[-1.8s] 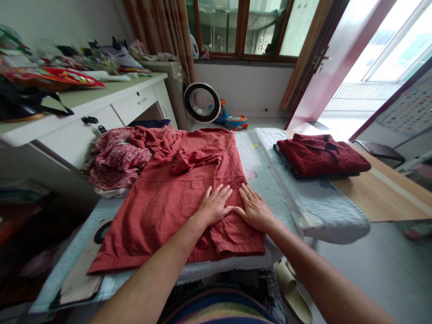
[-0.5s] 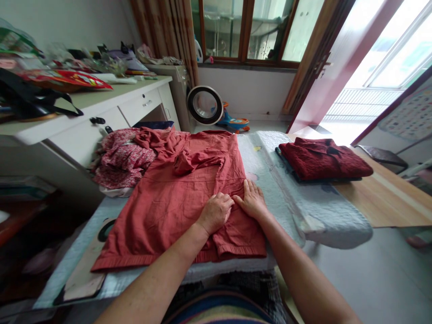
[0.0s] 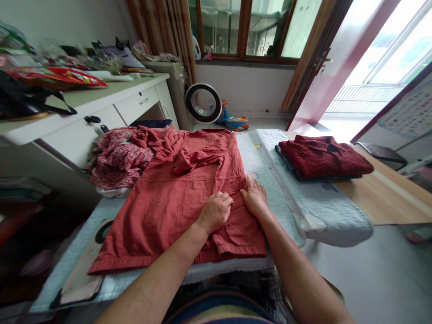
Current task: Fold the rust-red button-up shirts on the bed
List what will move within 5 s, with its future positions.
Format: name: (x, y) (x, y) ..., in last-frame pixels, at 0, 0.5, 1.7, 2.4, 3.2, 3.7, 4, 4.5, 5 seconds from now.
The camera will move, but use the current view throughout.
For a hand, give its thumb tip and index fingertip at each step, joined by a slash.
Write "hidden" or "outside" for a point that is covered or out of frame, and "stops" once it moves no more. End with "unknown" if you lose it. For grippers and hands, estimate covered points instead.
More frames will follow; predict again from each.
left hand: (229, 207)/(232, 206) (233, 205)/(236, 201) (231, 206)/(234, 201) (230, 207)/(235, 200) (219, 176)/(220, 171) (216, 158)/(204, 147) (212, 159)/(214, 154) (225, 164)/(227, 159) (226, 166)/(226, 158)
right hand: (243, 190)/(248, 177) (236, 195)/(249, 178) (250, 190)/(241, 183) (236, 198)/(237, 185) (233, 167)/(235, 163) (222, 171)/(223, 163) (221, 172)/(224, 163) (230, 169)/(228, 161) (225, 152)/(227, 148)

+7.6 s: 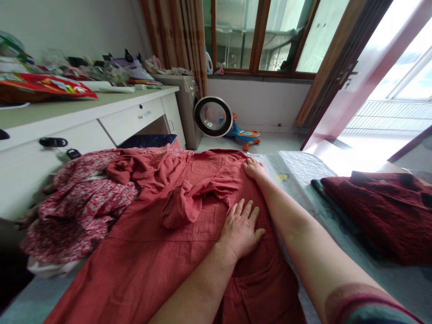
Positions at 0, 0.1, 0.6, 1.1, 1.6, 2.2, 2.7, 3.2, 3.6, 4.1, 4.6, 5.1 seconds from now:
rust-red button-up shirt: (188, 239) (189, 240) (187, 239) (188, 240) (189, 244) (189, 241) (188, 243) (188, 246) (188, 251) (182, 269) stops
left hand: (267, 230)/(258, 208) (266, 229)/(256, 205) (265, 229)/(254, 205) (266, 230)/(253, 205) (264, 231)/(253, 206) (265, 230)/(253, 205) (257, 219)/(252, 203) (247, 217)/(247, 203) (248, 214)/(248, 208) (259, 256)/(257, 237) (257, 309)/(254, 266) outside/(250, 281)
right hand: (245, 163)/(245, 161) (246, 162)/(245, 159) (240, 177)/(241, 171) (245, 165)/(246, 162) (248, 178)/(246, 171) (246, 172)/(246, 168) (252, 183)/(249, 173) (250, 194)/(250, 183) (251, 218)/(247, 202) (257, 239)/(251, 221) (266, 254)/(266, 228) (266, 286)/(262, 251)

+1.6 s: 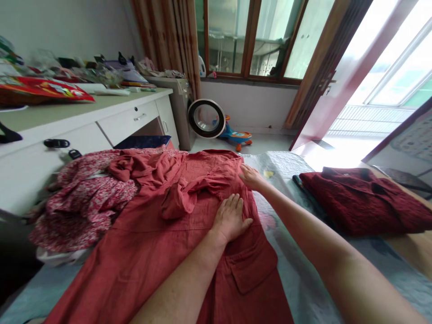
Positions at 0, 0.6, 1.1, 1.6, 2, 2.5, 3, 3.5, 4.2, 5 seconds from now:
rust-red button-up shirt: (185, 232) (185, 231) (185, 232) (184, 234) (184, 237) (181, 246) stops
left hand: (251, 219)/(242, 199) (252, 219)/(242, 198) (245, 210)/(241, 196) (236, 209)/(236, 197) (237, 206)/(237, 201) (246, 239)/(244, 224) (243, 279)/(242, 246) (246, 302)/(238, 258) outside/(239, 274) outside/(241, 296)
right hand: (238, 176)/(237, 170) (236, 170)/(237, 167) (242, 179)/(239, 171) (240, 189)/(240, 180) (240, 209)/(237, 197) (244, 226)/(240, 211) (252, 237)/(252, 217) (251, 262)/(249, 236) (253, 297)/(253, 257) outside/(250, 296)

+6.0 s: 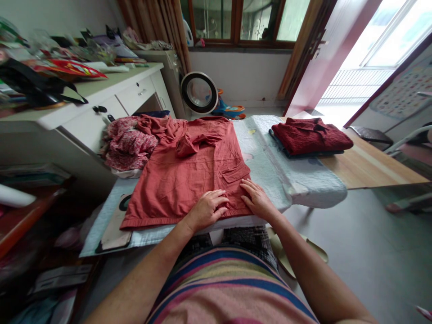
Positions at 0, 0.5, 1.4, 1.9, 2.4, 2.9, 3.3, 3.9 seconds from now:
left hand: (226, 209)/(230, 203) (227, 202)/(227, 196) (231, 185)/(226, 171) (225, 173)/(223, 168) (218, 153)/(218, 150) (212, 149)/(213, 143) (199, 138)/(200, 132) (184, 146)/(183, 143)
right hand: (243, 197)/(239, 185) (238, 192)/(234, 182) (235, 175)/(239, 166) (227, 164)/(226, 157) (227, 165)/(226, 157) (226, 165)/(226, 160) (213, 144)/(214, 142) (213, 147)/(213, 142)

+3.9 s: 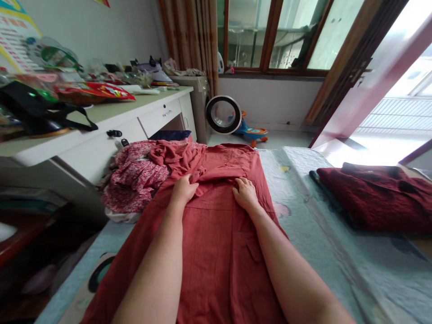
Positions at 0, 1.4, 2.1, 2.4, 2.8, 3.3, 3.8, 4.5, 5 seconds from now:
left hand: (198, 183)/(198, 177) (158, 173)/(152, 163) (170, 165)/(166, 169) (158, 161)/(155, 155) (150, 164)/(134, 156) (210, 175)/(214, 173) (218, 188)/(221, 183) (212, 187)/(216, 189) (208, 178)/(212, 175)
right hand: (234, 187)/(234, 180) (240, 188)/(235, 184) (240, 188)/(235, 184) (241, 189)/(235, 182) (243, 189)/(236, 185) (241, 188)/(235, 184) (242, 186)/(237, 182) (247, 182)/(239, 179) (242, 185)/(235, 183)

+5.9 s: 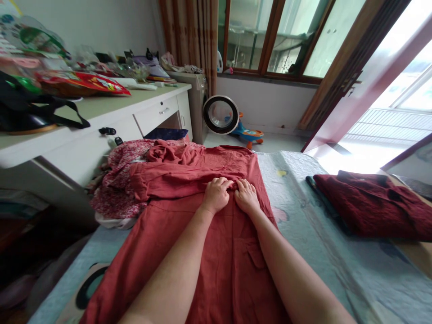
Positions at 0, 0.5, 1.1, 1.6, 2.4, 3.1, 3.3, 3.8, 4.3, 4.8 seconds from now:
left hand: (225, 192)/(233, 184) (230, 194)/(234, 190) (228, 196)/(229, 189) (220, 163)/(223, 165) (215, 164)/(215, 163) (227, 172)/(224, 165) (224, 167)/(221, 161) (240, 172)/(241, 166) (235, 166)/(236, 161) (244, 169)/(245, 164)
right hand: (237, 191)/(235, 181) (242, 183)/(237, 182) (240, 184)/(238, 176) (240, 184)/(238, 177) (236, 184)/(233, 176) (236, 183)/(233, 176) (236, 184)/(233, 176) (244, 183)/(241, 176) (243, 184)/(240, 177) (246, 182)/(245, 172)

